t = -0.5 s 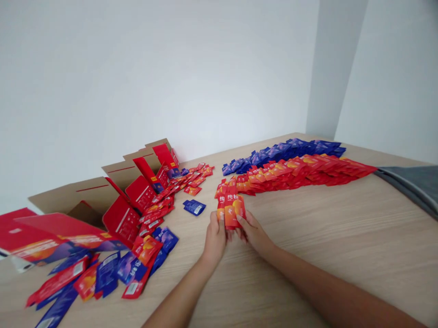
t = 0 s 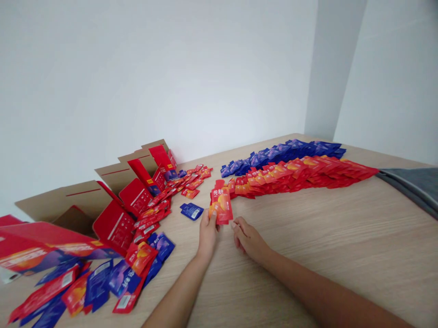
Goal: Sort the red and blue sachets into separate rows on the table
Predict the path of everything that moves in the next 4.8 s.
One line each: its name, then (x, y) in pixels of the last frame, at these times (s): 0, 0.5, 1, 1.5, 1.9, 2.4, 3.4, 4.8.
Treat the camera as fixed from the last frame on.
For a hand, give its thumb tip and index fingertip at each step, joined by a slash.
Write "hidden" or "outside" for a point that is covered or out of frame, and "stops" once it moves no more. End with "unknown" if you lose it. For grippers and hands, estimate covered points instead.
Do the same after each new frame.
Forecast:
bunch of red sachets: (222, 204) (229, 193) (234, 185) (234, 187) (233, 188) (234, 186) (220, 191) (220, 191)
bunch of red sachets: (190, 193) (190, 193) (190, 193) (190, 193) (190, 193) (190, 193) (194, 188) (225, 253)
blue sachet with barcode: (192, 211) (192, 211) (192, 211) (192, 211) (192, 211) (192, 211) (174, 206) (171, 214)
right hand: (232, 224)/(233, 231) (232, 225)/(232, 231) (232, 225)/(232, 231) (232, 225)/(231, 231) (232, 225)/(231, 231) (232, 226)/(231, 232) (232, 226)/(232, 233) (228, 244)/(220, 236)

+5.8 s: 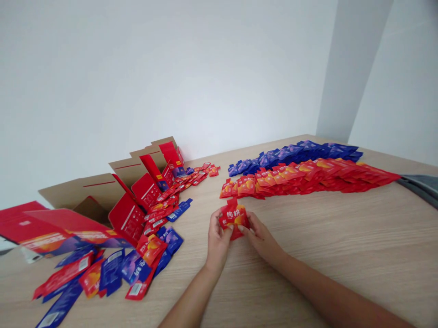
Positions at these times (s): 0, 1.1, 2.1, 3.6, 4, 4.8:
bunch of red sachets: (233, 219) (231, 208) (238, 186) (228, 189) stops
bunch of red sachets: hidden hidden hidden (171, 203) (170, 193) (240, 219)
left hand: (233, 223)/(224, 209) (232, 214)/(228, 213) (231, 185)/(231, 183) (174, 212)/(168, 203) (161, 207)/(167, 198) (237, 217)/(238, 212)
right hand: (240, 226)/(237, 217) (244, 217)/(243, 226) (239, 224)/(238, 229) (240, 224)/(239, 230) (241, 224)/(239, 230) (245, 217)/(246, 217)

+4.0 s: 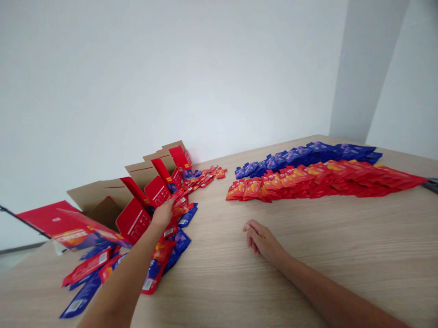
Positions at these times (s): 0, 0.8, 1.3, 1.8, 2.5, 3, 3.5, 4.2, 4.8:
bunch of red sachets: (179, 195) (246, 221) (238, 222) (233, 233) (232, 228) (234, 235) (234, 233) (236, 224) (229, 234)
red sachet: hidden hidden hidden (178, 208) (178, 208) (178, 208) (181, 206) (229, 238) hidden
left hand: (171, 208)/(176, 200) (243, 220)/(243, 215) (235, 216)/(236, 213) (221, 209)/(224, 216) (218, 209)/(232, 216) (224, 208)/(230, 213) (183, 215)/(183, 213) (222, 205)/(239, 217) (211, 202)/(225, 201)
right hand: (246, 227)/(245, 233) (250, 220)/(252, 220) (243, 231)/(245, 237) (242, 235)/(248, 247) (240, 246)/(241, 250) (236, 241)/(239, 243) (236, 236)/(242, 241) (244, 228)/(241, 229) (237, 241)/(228, 238)

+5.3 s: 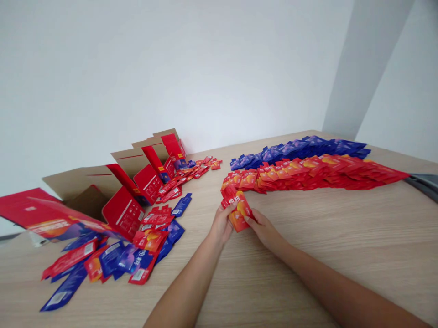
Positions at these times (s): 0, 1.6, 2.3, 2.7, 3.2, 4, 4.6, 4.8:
red sachet: hidden (186, 206) (228, 211) hidden hidden hidden hidden hidden
red sachet: hidden hidden (244, 206) (275, 166) (306, 166) (287, 166) hidden hidden
red sachet: hidden hidden hidden hidden hidden hidden (245, 185) (280, 170)
left hand: (235, 200)/(236, 198) (187, 197)/(187, 197) (233, 207)/(234, 202) (227, 206)/(229, 204) (234, 208)/(233, 204) (235, 206)/(235, 207) (228, 203)/(232, 205) (229, 208)/(235, 207)
right hand: (242, 216)/(240, 215) (240, 214)/(241, 221) (245, 211)/(246, 215) (280, 173)/(283, 186) (303, 164)/(300, 166) (288, 160)/(290, 160) (254, 187)/(260, 200) (284, 167)/(285, 180)

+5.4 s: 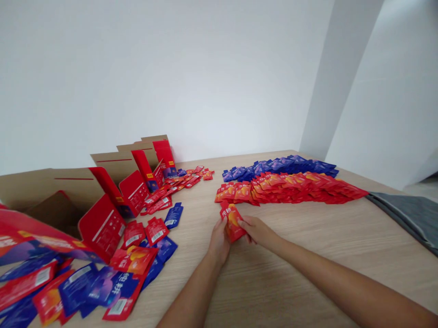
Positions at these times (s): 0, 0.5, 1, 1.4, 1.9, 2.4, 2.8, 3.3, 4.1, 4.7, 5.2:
bunch of red sachets: (233, 222) (264, 186) hidden hidden hidden hidden hidden hidden hidden hidden hidden
red and orange sachet: (133, 259) (133, 259) (164, 250) (186, 244) (245, 249) (261, 220) (260, 215) (251, 216) (290, 178) hidden hidden
red sachet with barcode: (123, 300) (123, 300) (133, 298) (174, 278) (226, 286) (230, 294) (121, 259) stops
blue sachet: hidden hidden hidden hidden (228, 211) (228, 211) (228, 211) (208, 215) stops
blue sachet: hidden hidden hidden (148, 263) (230, 275) (166, 249) stops
blue sachet: hidden hidden hidden hidden (251, 275) (246, 250) (193, 236) (186, 245) (183, 254) stops
red sachet with barcode: (157, 230) (157, 230) (157, 230) (169, 221) (183, 210) (183, 210) (183, 210) (183, 210) (183, 210) (185, 212) (190, 212)
red and orange sachets: hidden hidden hidden (154, 237) (179, 224) stops
left hand: (229, 217)/(232, 216) (228, 217)/(229, 217) (151, 238)/(152, 230) (188, 236)/(188, 228) (225, 238)/(226, 223) (266, 268)/(253, 233) (220, 226)/(219, 211) (220, 229)/(213, 221) (251, 229)/(251, 247) (188, 216)/(183, 208) (198, 217)/(194, 212)
right hand: (238, 221)/(238, 231) (270, 180)/(269, 188) (249, 234)/(245, 238) (247, 239)/(242, 239) (244, 253)/(243, 233) (259, 219)/(261, 220) (260, 218)/(261, 219) (256, 221)/(252, 222) (294, 180)/(296, 190) (266, 220)/(262, 219) (253, 236)/(248, 237)

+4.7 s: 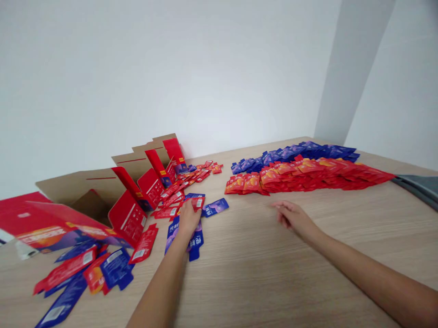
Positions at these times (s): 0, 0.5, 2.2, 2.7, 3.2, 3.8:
red sachet with barcode: (196, 203) (201, 203) (342, 160) hidden hidden hidden
red and orange sachets: (191, 213) (191, 213) (191, 213) (197, 213) (193, 205) (272, 244)
left hand: (200, 207)/(194, 200) (209, 207)/(205, 203) (189, 205)/(189, 207) (205, 219)/(198, 211) (193, 210)/(193, 208) (264, 235)/(267, 230)
right hand: (276, 208)/(271, 208) (262, 224)/(258, 225) (342, 153)/(338, 154) (270, 223)/(264, 221) (274, 225)/(268, 227) (267, 233)/(265, 241)

